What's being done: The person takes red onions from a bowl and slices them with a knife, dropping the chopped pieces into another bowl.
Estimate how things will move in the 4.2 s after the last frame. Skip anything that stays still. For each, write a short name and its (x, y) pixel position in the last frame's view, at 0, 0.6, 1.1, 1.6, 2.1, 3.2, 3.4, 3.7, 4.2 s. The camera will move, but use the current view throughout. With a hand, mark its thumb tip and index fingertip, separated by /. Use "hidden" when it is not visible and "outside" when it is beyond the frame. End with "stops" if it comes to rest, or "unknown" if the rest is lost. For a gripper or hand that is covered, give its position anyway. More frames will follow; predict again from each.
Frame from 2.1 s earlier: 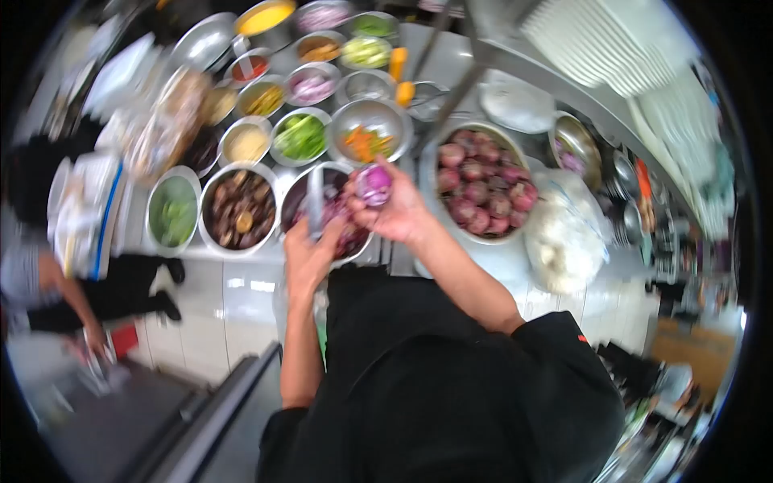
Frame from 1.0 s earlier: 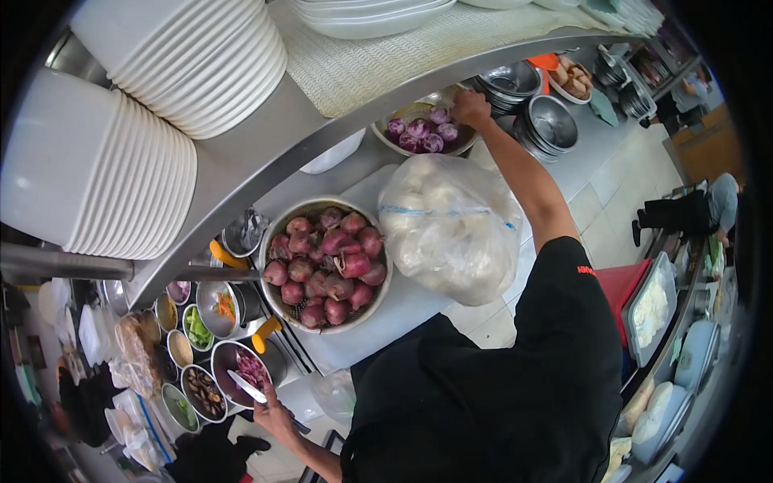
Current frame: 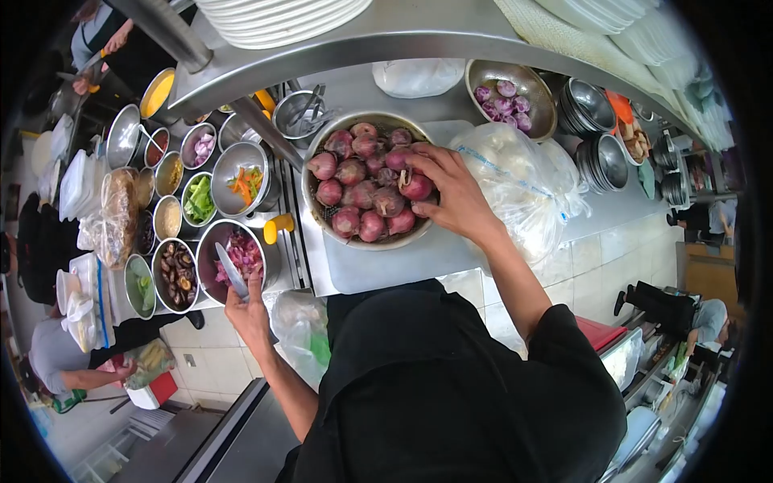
small kitchen knife: (232, 272) (204, 287) (206, 271) (287, 211) (288, 221) (266, 208) (271, 228) (264, 240) (262, 240)
red onion: (415, 186) (361, 188) (348, 187) (297, 221) (346, 213) (344, 226) (295, 234) (240, 257) (227, 271)
left hand: (252, 273)/(254, 282) (223, 291)/(227, 296) (223, 277)/(225, 278) (322, 238)/(303, 224) (333, 231)/(320, 227) (287, 217)/(286, 231) (293, 244)/(291, 258) (291, 263)/(263, 275) (287, 268)/(255, 268)
right hand: (422, 208)/(411, 160) (400, 172)/(405, 149) (423, 150)/(383, 153) (345, 176)/(319, 182) (360, 204)/(340, 203) (358, 212)/(355, 209) (348, 191)/(319, 209) (290, 198)/(272, 224) (274, 214)/(261, 233)

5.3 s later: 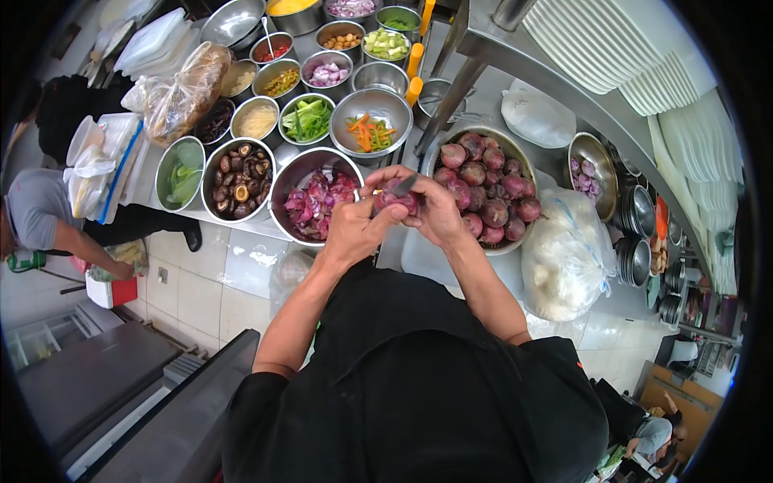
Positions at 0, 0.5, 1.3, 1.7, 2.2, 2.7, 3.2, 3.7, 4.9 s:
small kitchen knife: (394, 192) (329, 173) (349, 187) (355, 180) (366, 186) (337, 171) (332, 169) (325, 177) (349, 196)
red onion: (396, 199) (377, 173) (374, 183) (368, 191) (365, 195) (345, 188) (350, 188) (368, 168) (365, 180)
left hand: (403, 205)/(390, 208) (338, 184)/(327, 205) (373, 210)/(336, 223) (379, 204)/(344, 211) (376, 204)/(352, 208) (345, 183)/(348, 198) (340, 181)/(339, 195) (330, 195)/(316, 212) (361, 207)/(348, 214)
right hand: (406, 177)/(377, 181) (376, 144)/(367, 155) (380, 152)/(367, 170) (371, 167)/(358, 184) (365, 177)/(360, 191) (350, 157)/(332, 169) (348, 153)/(345, 161) (388, 136)/(356, 163) (387, 145)/(348, 163)

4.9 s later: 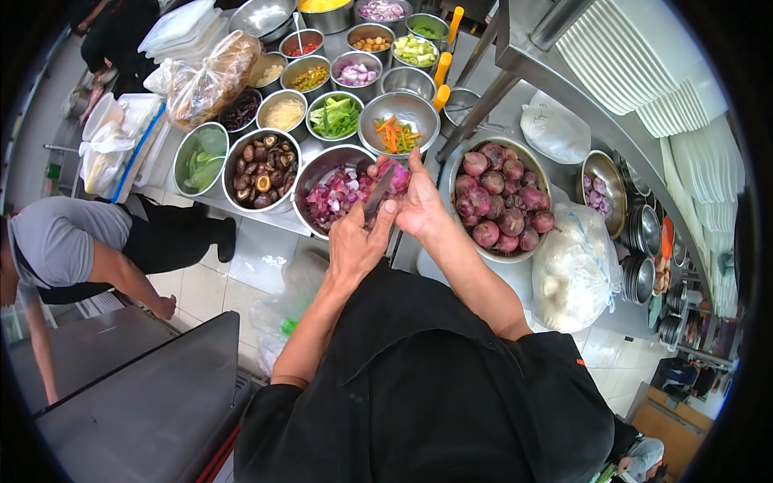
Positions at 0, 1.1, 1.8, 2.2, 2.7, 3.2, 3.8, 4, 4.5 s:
small kitchen knife: (378, 193) (356, 181) (342, 180) (360, 189) (363, 182) (378, 200) (336, 180) (349, 181) (367, 181)
red onion: (394, 179) (380, 175) (388, 174) (383, 183) (379, 188) (385, 169) (397, 166) (402, 169) (397, 176)
left hand: (391, 204)/(375, 211) (366, 186)/(365, 190) (354, 201)/(333, 211) (382, 206)/(368, 210) (371, 191)/(370, 202) (382, 213)/(368, 221) (342, 204)/(323, 207) (368, 202)/(356, 201) (392, 197)/(375, 200)
right hand: (417, 147)/(379, 161) (392, 156)/(371, 159) (400, 150)/(375, 158) (390, 159)/(370, 162) (378, 167)/(364, 171) (398, 148)/(386, 155) (412, 143)/(388, 157) (418, 143)/(390, 159) (408, 148)/(384, 161)

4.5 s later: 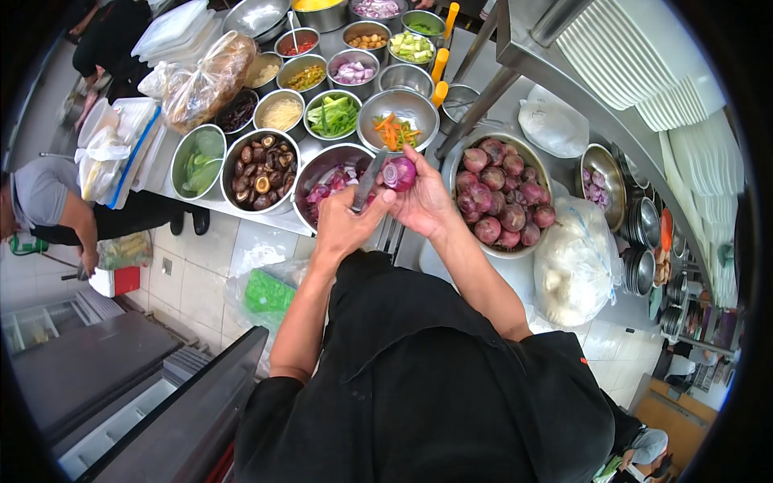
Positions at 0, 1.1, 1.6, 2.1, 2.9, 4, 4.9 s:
small kitchen knife: (368, 180) (380, 182) (406, 196) (348, 179) (378, 184) (353, 178) (378, 184)
red onion: (399, 174) (392, 191) (395, 173) (401, 174) (393, 184) (402, 175) (394, 183)
left hand: (394, 196)/(376, 199) (392, 194)/(378, 212) (410, 208)/(393, 214) (350, 203)/(333, 208) (401, 201)/(383, 208) (355, 196)/(337, 209) (399, 200)/(382, 208)
right hand: (409, 145)/(385, 159) (393, 158)/(372, 175) (412, 140)/(385, 165) (411, 147)/(389, 164) (399, 156)/(376, 169) (425, 144)/(397, 166) (413, 149)/(383, 171)

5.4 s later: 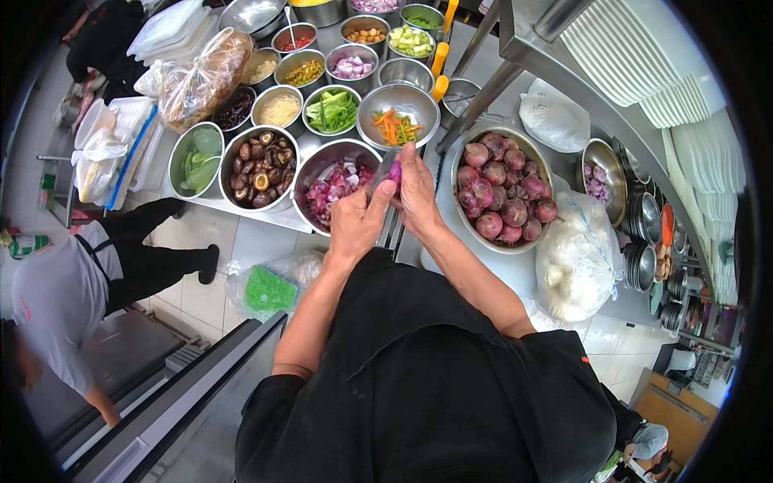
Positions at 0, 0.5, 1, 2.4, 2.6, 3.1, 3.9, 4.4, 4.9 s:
small kitchen knife: (380, 175) (348, 174) (365, 182) (372, 180) (346, 179) (365, 183) (384, 170) (344, 166) (339, 172)
red onion: (394, 175) (402, 171) (405, 174) (403, 172) (405, 173) (404, 178) (397, 180) (416, 173) (619, 190)
left hand: (394, 183)/(386, 202) (357, 189)/(343, 204) (396, 202)/(384, 199) (385, 193)/(384, 205) (354, 193)/(336, 210) (391, 202)/(379, 203) (386, 184)/(384, 217) (349, 182)/(350, 206) (365, 187)/(339, 189)
right hand: (413, 143)/(392, 165) (429, 142)/(401, 160) (417, 142)/(391, 164) (432, 144)/(396, 165) (432, 142)/(398, 164) (410, 147)/(392, 166) (411, 149)/(386, 164) (442, 146)/(410, 162) (621, 181)/(618, 182)

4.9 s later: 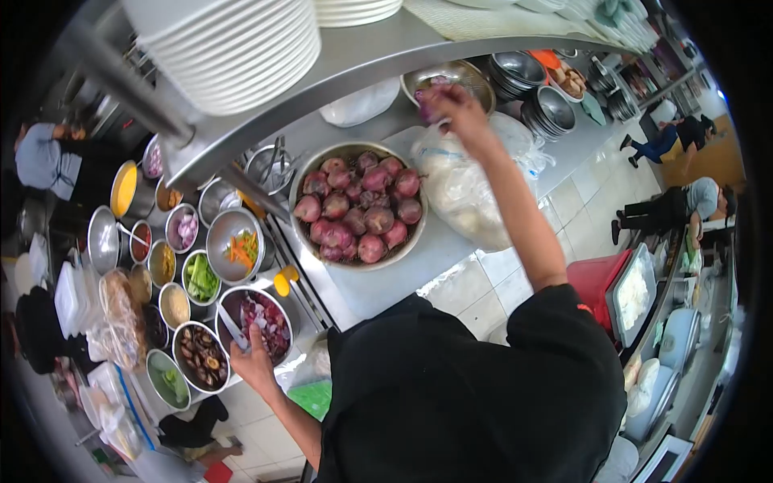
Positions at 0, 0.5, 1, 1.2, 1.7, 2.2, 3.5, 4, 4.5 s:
small kitchen knife: (233, 328) (247, 319) (254, 313) (252, 310) (241, 332) (241, 320) (272, 308) (281, 315) (234, 344)
red onion: (432, 104) (442, 81) (442, 81) (442, 81) hidden hidden hidden hidden hidden
brownish red onion: (378, 220) (378, 220) (378, 220) (378, 220) (377, 219) (361, 217) (301, 299) (290, 304) (255, 327)
left hand: (254, 324)/(247, 335) (268, 318)/(259, 322) (273, 315)/(268, 320) (273, 314)/(266, 321) (258, 332)/(252, 337) (262, 318)/(262, 325) (298, 329)/(268, 319) (296, 328)/(280, 336) (243, 349)/(255, 341)
right hand: (426, 94)/(429, 94) (444, 71)/(444, 73) (401, 188)/(396, 165) (374, 238)/(354, 206) (387, 224)/(364, 200) (358, 203)/(337, 212) (273, 292)/(279, 308) (260, 297)/(270, 314) (214, 286)/(222, 302)

